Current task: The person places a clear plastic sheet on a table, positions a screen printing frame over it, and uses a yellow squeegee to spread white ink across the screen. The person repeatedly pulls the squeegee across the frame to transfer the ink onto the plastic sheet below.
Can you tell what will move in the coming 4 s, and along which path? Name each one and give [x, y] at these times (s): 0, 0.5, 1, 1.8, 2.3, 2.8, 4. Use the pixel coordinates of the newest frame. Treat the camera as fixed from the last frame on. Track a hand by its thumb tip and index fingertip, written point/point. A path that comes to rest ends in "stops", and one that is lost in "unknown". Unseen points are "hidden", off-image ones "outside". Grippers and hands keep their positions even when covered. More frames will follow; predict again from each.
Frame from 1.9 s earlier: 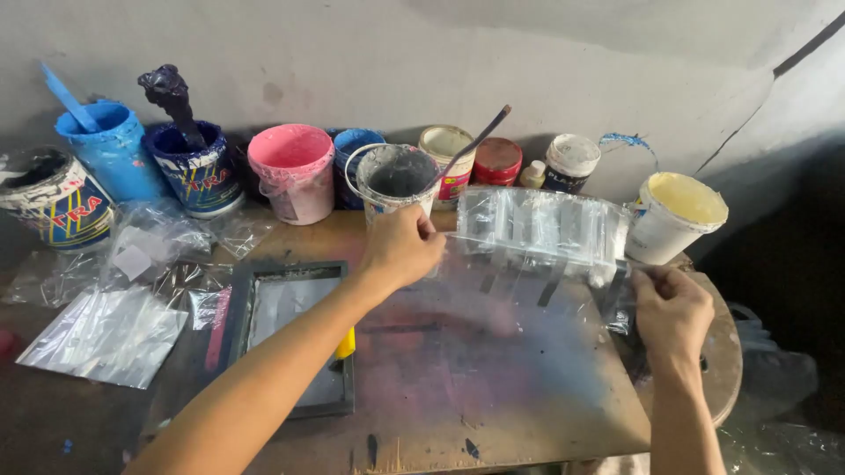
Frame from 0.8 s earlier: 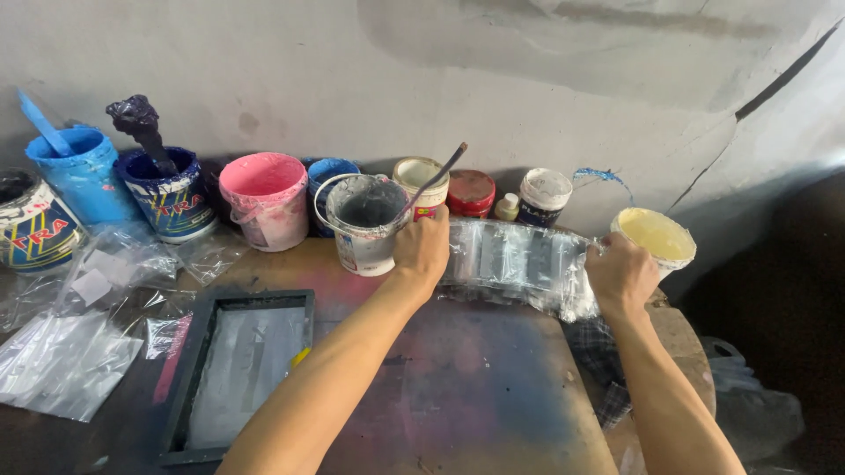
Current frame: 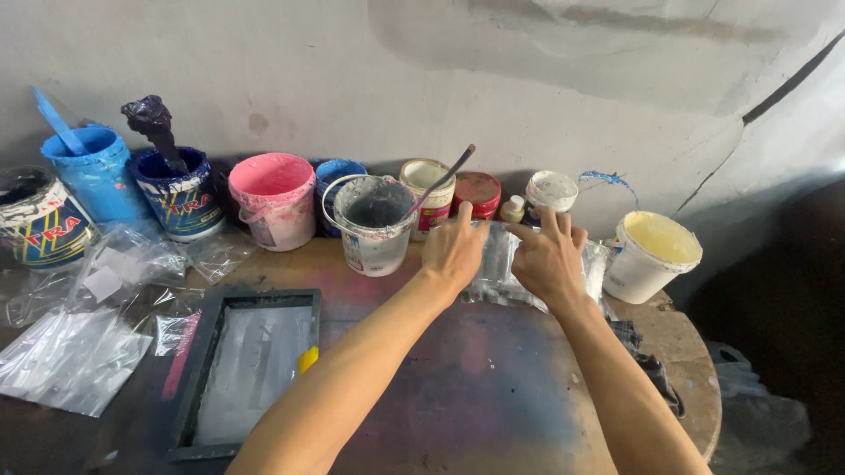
clear plastic sheet: [169, 338] [169, 338] [169, 338] [169, 338] [169, 338] [169, 338] [205, 337]
dark screen printing frame: [251, 369] [251, 369] [251, 369] [319, 385] [493, 398] [485, 391] [485, 391]
yellow squeegee: [306, 360] [306, 360] [306, 360] [386, 379] [553, 406] [564, 409] [564, 409]
left hand: [472, 238]/[476, 236] [473, 252]/[472, 243] [302, 302]/[295, 315] [258, 382]/[274, 355] [427, 379]/[444, 380] [431, 377]/[441, 379] [151, 377]/[125, 368]
right hand: [527, 249]/[512, 235] [510, 251]/[507, 251] [349, 340]/[351, 337] [398, 333]/[404, 330] [562, 358]/[555, 359] [576, 355]/[580, 352] [227, 317]/[235, 317]

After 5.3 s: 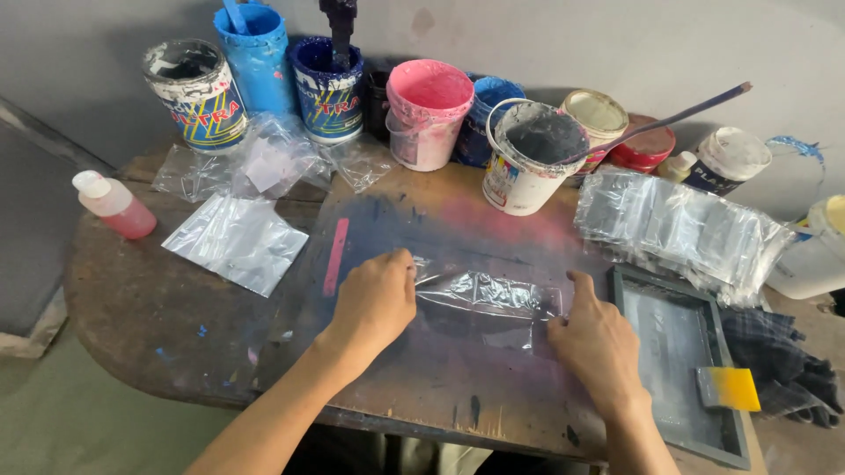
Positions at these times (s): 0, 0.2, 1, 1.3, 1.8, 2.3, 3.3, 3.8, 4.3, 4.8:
clear plastic sheet: [481, 306] [468, 300] [465, 296] stops
dark screen printing frame: [677, 362] [677, 362] [677, 362] [677, 362] [677, 362] [677, 362] [692, 363] [597, 313] [578, 304] [574, 304]
yellow squeegee: [727, 388] [727, 388] [727, 388] [727, 388] [727, 388] [727, 388] [730, 387] [634, 328] [619, 319] [616, 320]
left hand: [406, 273]/[405, 280] [373, 255]/[366, 240] [478, 308]/[438, 254] [474, 310]/[438, 254] [472, 307]/[427, 251] [495, 309]/[463, 246] [618, 359]/[618, 302] [526, 315]/[525, 262] [507, 302]/[509, 254] [506, 303]/[507, 258]
right hand: [568, 323]/[573, 277] [564, 311]/[584, 273] [488, 340]/[522, 291] [494, 321]/[525, 279] [495, 320]/[537, 277] [532, 322]/[571, 277] [765, 377]/[728, 362] [662, 317]/[645, 305] [651, 310]/[626, 295] [648, 313]/[623, 295]

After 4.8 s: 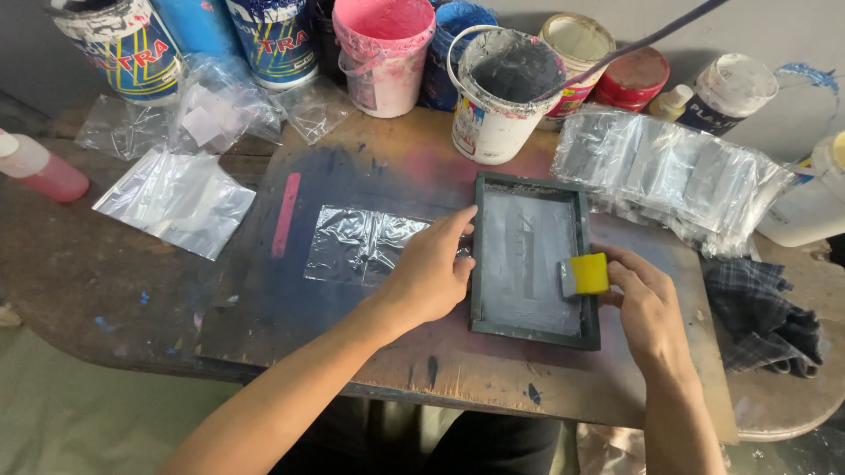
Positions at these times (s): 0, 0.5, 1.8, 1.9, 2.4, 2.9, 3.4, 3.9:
yellow squeegee: [584, 274] [583, 274] [580, 275] [580, 276] [581, 275] [578, 276] [557, 233] [531, 223]
left hand: [465, 260]/[469, 212] [464, 263]/[469, 212] [447, 266]/[454, 238] [451, 267]/[458, 239] [447, 272]/[455, 245] [482, 274]/[477, 216] [487, 279]/[478, 225] [485, 278]/[477, 223]
right hand: [617, 267]/[594, 248] [616, 266]/[593, 247] [588, 289]/[595, 249] [587, 293]/[595, 249] [585, 303]/[593, 253] [592, 268]/[613, 255] [564, 224]/[573, 213] [536, 222]/[534, 208]

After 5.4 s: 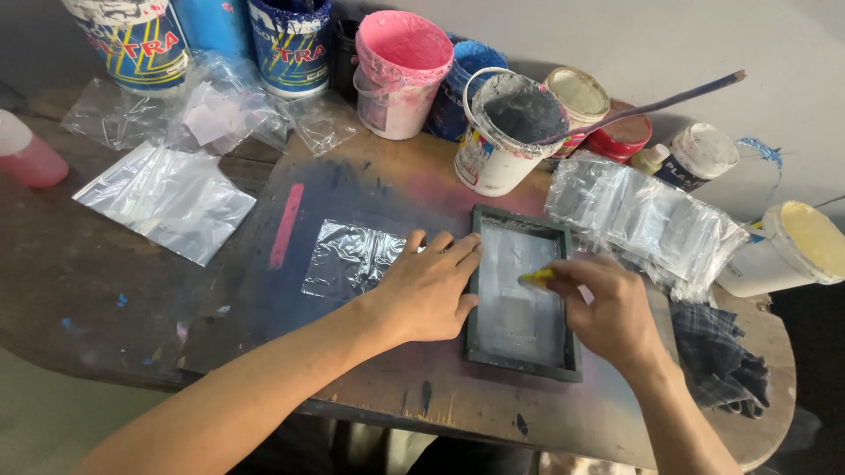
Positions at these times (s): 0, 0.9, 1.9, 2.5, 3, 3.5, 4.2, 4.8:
yellow squeegee: [536, 278] [514, 303] [516, 238] [511, 290] [513, 335] [530, 269] [511, 280] [513, 333]
right hand: [551, 276]/[548, 268] [532, 300]/[517, 298] [521, 236]/[516, 230] [531, 289]/[516, 295] [546, 332]/[523, 336] [541, 267]/[539, 259] [523, 278]/[517, 274] [537, 328]/[521, 327]

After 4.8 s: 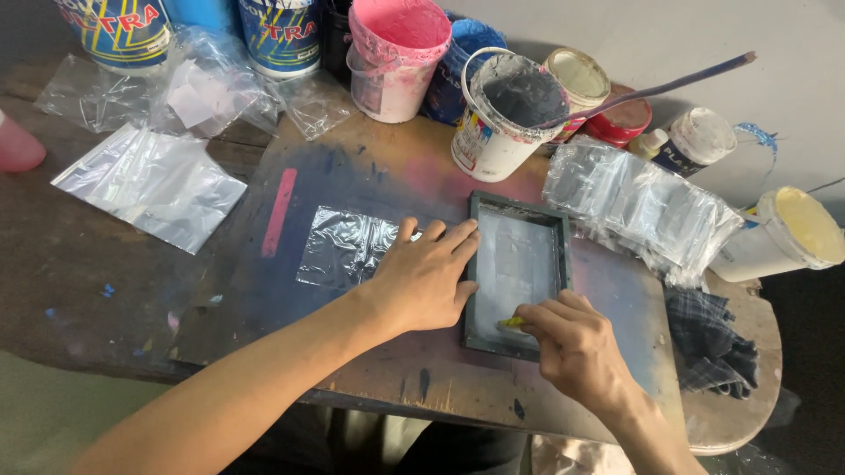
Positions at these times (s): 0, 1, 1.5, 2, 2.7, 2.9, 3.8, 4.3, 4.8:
yellow squeegee: [511, 323] [514, 238] [511, 280] [510, 328] [513, 224] [513, 237] [515, 331] [517, 232] [510, 249]
right hand: [535, 319]/[519, 317] [521, 234]/[513, 230] [525, 278]/[516, 276] [531, 326]/[517, 320] [518, 222]/[513, 214] [515, 233]/[510, 225] [534, 329]/[518, 322] [525, 231]/[521, 224] [523, 247]/[516, 246]

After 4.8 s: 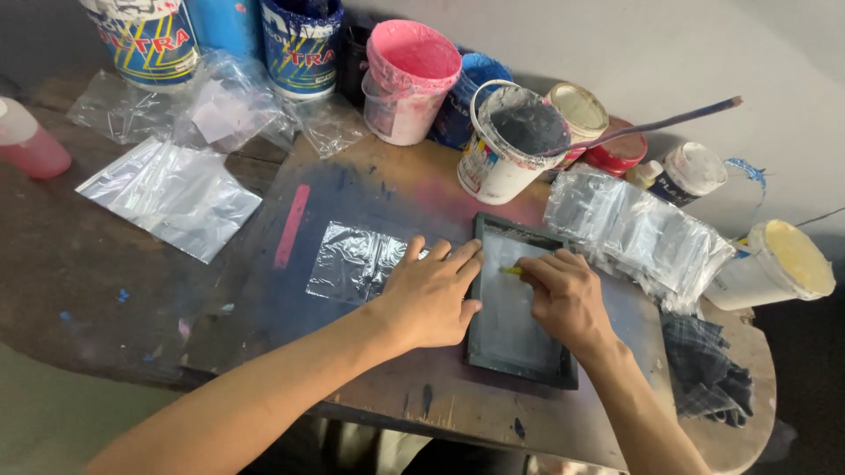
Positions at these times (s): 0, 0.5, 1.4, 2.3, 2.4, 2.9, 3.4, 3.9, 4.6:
yellow squeegee: [512, 270] [509, 322] [517, 247] [510, 313] [511, 320] [514, 343] [520, 253] [516, 262] [514, 309]
right hand: [525, 270]/[519, 268] [532, 323]/[516, 321] [520, 244]/[518, 233] [526, 311]/[516, 307] [527, 318]/[515, 315] [535, 347]/[522, 337] [524, 248]/[518, 237] [526, 258]/[516, 255] [523, 306]/[514, 299]

